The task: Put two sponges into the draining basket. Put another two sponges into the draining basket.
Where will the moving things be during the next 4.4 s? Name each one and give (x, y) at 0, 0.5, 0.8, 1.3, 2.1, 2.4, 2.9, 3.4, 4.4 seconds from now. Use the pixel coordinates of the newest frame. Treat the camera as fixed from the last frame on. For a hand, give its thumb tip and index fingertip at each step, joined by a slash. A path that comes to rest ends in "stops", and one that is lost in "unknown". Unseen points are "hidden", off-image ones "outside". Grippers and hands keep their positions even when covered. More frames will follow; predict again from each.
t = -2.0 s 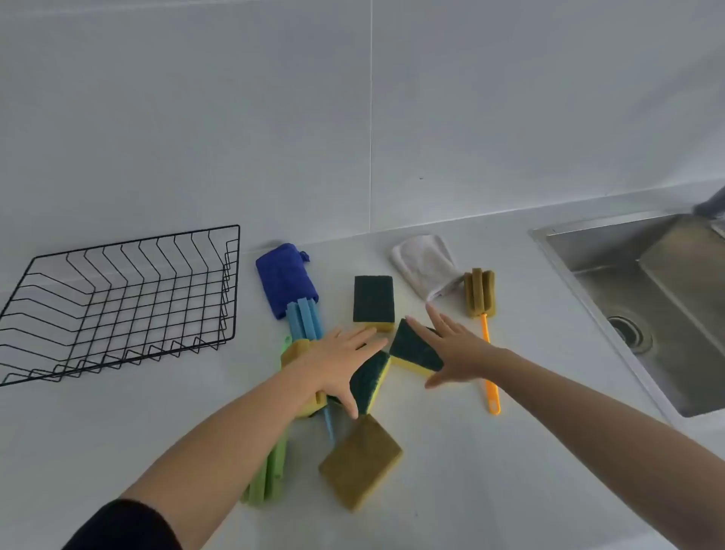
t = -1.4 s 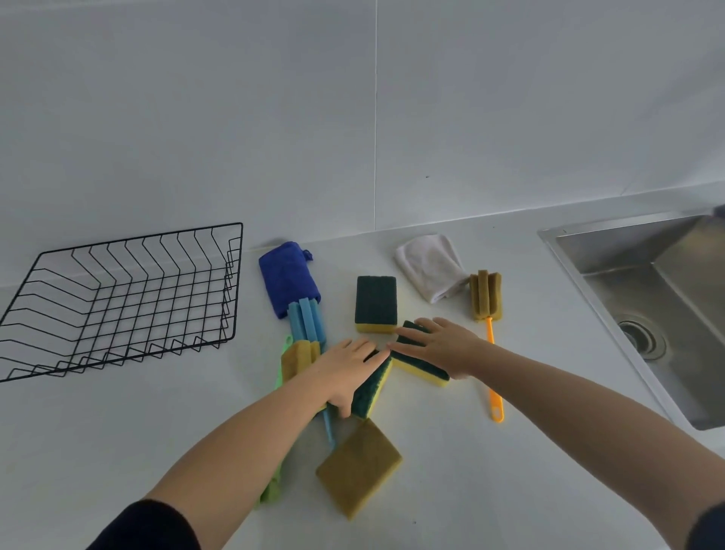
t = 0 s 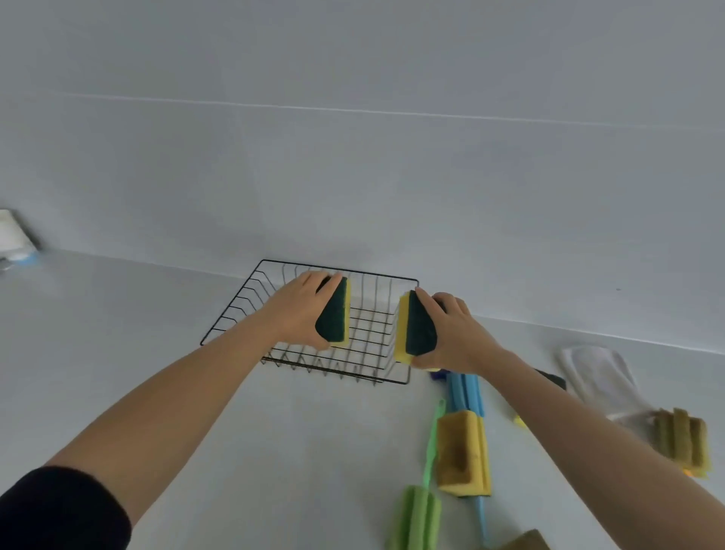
green and yellow sponge: (331, 311) (282, 294) (288, 297) (284, 301) (278, 303) stops
green and yellow sponge: (417, 328) (330, 296) (321, 300) (310, 306) stops
green and yellow sponge: (463, 452) (463, 452) (463, 452) (463, 452) (463, 452) (463, 452) (463, 452) (463, 452) (463, 424)
green and yellow sponge: (526, 542) (526, 542) (526, 542) (526, 542) (526, 542) (526, 542) (526, 542) (526, 542) (529, 489)
left hand: (336, 342)/(341, 268) (282, 319)/(297, 266) (288, 318)/(304, 273) (284, 321)/(300, 277) (290, 317)/(298, 273) (312, 313)/(312, 264) (417, 398)/(426, 333) (475, 501)/(494, 425) (462, 464)/(465, 401)
right hand: (406, 360)/(413, 285) (322, 321)/(329, 267) (314, 320)/(321, 275) (300, 324)/(310, 284) (295, 319)/(315, 274) (317, 305)/(354, 268) (433, 390)/(478, 343) (495, 522)/(544, 462) (500, 504)/(541, 455)

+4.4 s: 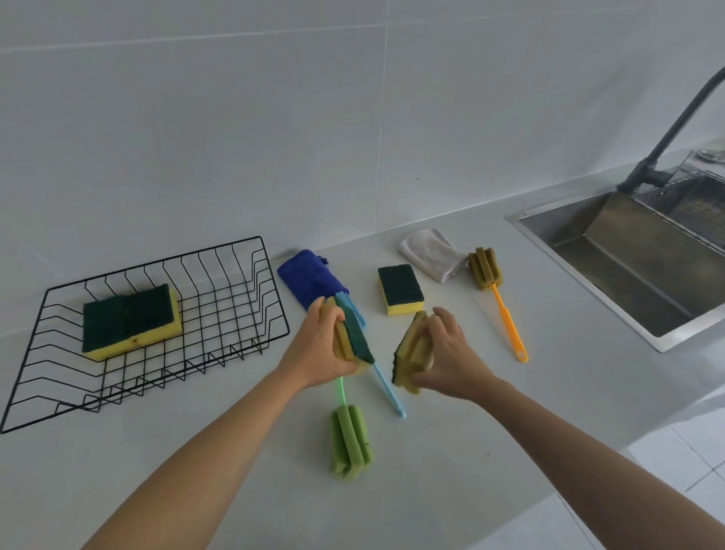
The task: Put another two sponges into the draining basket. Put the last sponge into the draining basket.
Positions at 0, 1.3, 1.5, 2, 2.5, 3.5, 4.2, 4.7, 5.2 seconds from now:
green and yellow sponge: (349, 336) (88, 271) (81, 284) (102, 308) (101, 312) (93, 315) stops
green and yellow sponge: (412, 352) (121, 249) (120, 269) (137, 294) (137, 297) (143, 301) stops
left hand: (362, 366)/(344, 317) (68, 263)/(57, 265) (63, 276)/(52, 275) (87, 305)/(75, 303) (80, 310)/(77, 308) (231, 255)/(201, 213) (389, 270)/(362, 250) (392, 278)/(374, 276) (392, 278)/(376, 276)
right hand: (398, 376)/(411, 324) (152, 240)/(156, 251) (143, 268)/(148, 268) (154, 299)/(164, 285) (152, 303)/(163, 287) (242, 261)/(260, 213) (413, 272)/(426, 238) (410, 277)/(417, 274) (405, 279)/(409, 273)

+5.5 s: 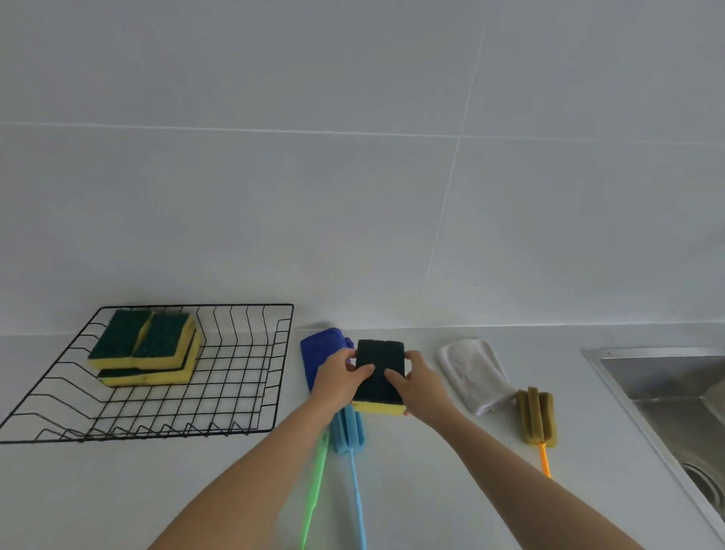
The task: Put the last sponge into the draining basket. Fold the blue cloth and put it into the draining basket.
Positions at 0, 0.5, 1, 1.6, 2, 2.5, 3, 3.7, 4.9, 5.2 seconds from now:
dark green and yellow sponge: (379, 375) (203, 333) (141, 327) (139, 324) (133, 317) stops
blue cloth: (324, 352) (324, 352) (324, 352) (324, 352) (324, 352) (324, 352) (324, 352) (326, 378) (251, 322) (230, 346)
left hand: (370, 361)/(359, 351) (186, 318)/(182, 310) (127, 314)/(130, 309) (122, 310)/(126, 303) (102, 306)/(108, 268) (221, 343)/(214, 294) (310, 348)/(322, 313) (325, 361)/(346, 354) (240, 304)/(234, 309) (214, 329)/(205, 333)
right hand: (384, 367)/(399, 353) (206, 325)/(230, 307) (141, 320)/(164, 307) (136, 323)/(155, 307) (128, 323)/(178, 279) (246, 360)/(293, 307) (334, 361)/(363, 330) (327, 371)/(345, 373) (261, 308)/(267, 301) (237, 330)/(246, 324)

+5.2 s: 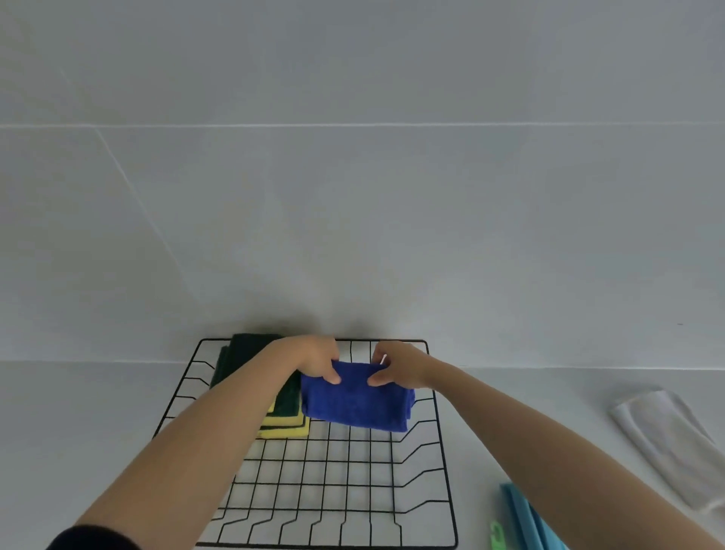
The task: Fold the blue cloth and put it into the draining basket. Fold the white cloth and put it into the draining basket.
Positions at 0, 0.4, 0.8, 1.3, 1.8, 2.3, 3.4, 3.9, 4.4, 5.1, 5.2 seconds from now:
blue cloth: (357, 396) (356, 402) (356, 406) (357, 414) stops
white cloth: (673, 447) (673, 447) (673, 447) (673, 447) (673, 447) (673, 447) (670, 456) (666, 456) (621, 427) (374, 399) (366, 397)
left hand: (341, 377)/(325, 378) (338, 378)/(329, 374) (328, 379)/(327, 376) (381, 353)/(378, 329) (553, 375)/(541, 314) (687, 406)/(696, 350) (641, 448)/(657, 416) (651, 461)/(635, 422) (591, 408)/(575, 376) (351, 389)/(351, 369) (346, 386)/(346, 371)
right hand: (369, 379)/(372, 368) (367, 385)/(370, 374) (369, 379)/(370, 374) (405, 361)/(417, 315) (627, 416)/(654, 356) outside (676, 467)/(682, 434) (676, 465)/(664, 429) (635, 425)/(607, 377) (403, 390)/(382, 365) (394, 389)/(375, 366)

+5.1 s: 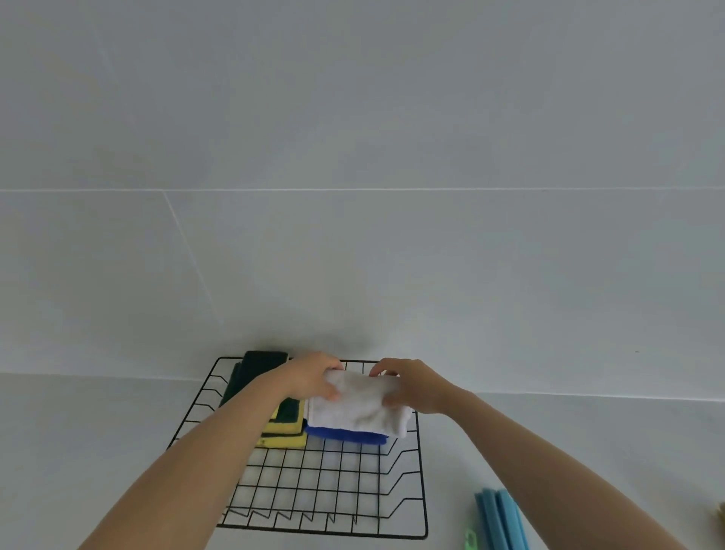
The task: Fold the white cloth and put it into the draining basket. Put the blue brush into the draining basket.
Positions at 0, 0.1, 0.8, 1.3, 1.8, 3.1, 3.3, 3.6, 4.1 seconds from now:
white cloth: (358, 404) (353, 404) (349, 413) (342, 412) stops
blue sponge brush: hidden hidden hidden hidden hidden outside (520, 503) (420, 449) (281, 471)
left hand: (341, 397)/(343, 382) (338, 397)/(339, 385) (336, 401)/(329, 395) (351, 381)/(347, 355) (437, 440)/(434, 381) (500, 514)/(512, 483) (490, 474)/(495, 438) (392, 440)/(390, 399) (261, 471)/(258, 436)
right hand: (385, 399)/(368, 378) (379, 400)/(363, 380) (373, 403)/(358, 388) (379, 389)/(375, 360) (498, 431)/(516, 377) outside outside/(551, 536) (465, 475)/(457, 459) (329, 475)/(332, 469)

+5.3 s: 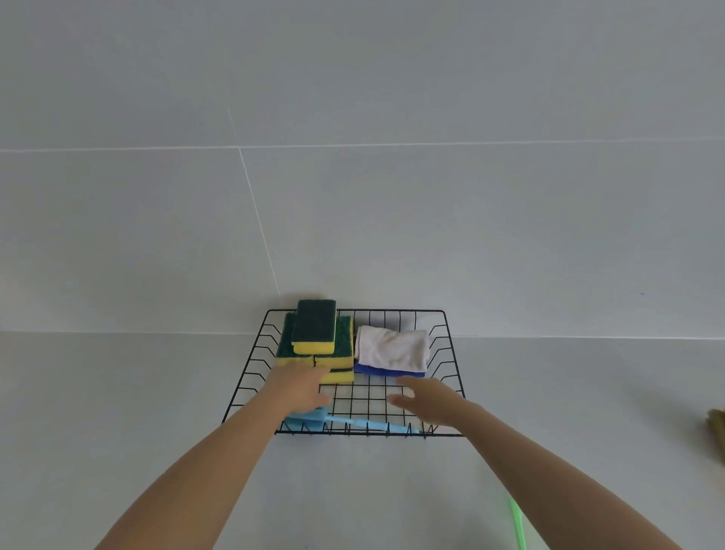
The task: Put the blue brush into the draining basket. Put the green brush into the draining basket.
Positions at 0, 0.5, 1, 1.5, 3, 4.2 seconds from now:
green sponge brush: (519, 528) (519, 528) (519, 528) outside (366, 384) (366, 382)
left hand: (332, 393)/(327, 371) (447, 416)/(457, 359) (493, 501)/(532, 486) (505, 488)/(511, 484) (319, 383)/(321, 382) (377, 374)/(370, 344)
right hand: (386, 395)/(394, 381) (491, 436)/(522, 380) outside/(569, 511) outside (395, 387)/(374, 368) (416, 376)/(428, 328)

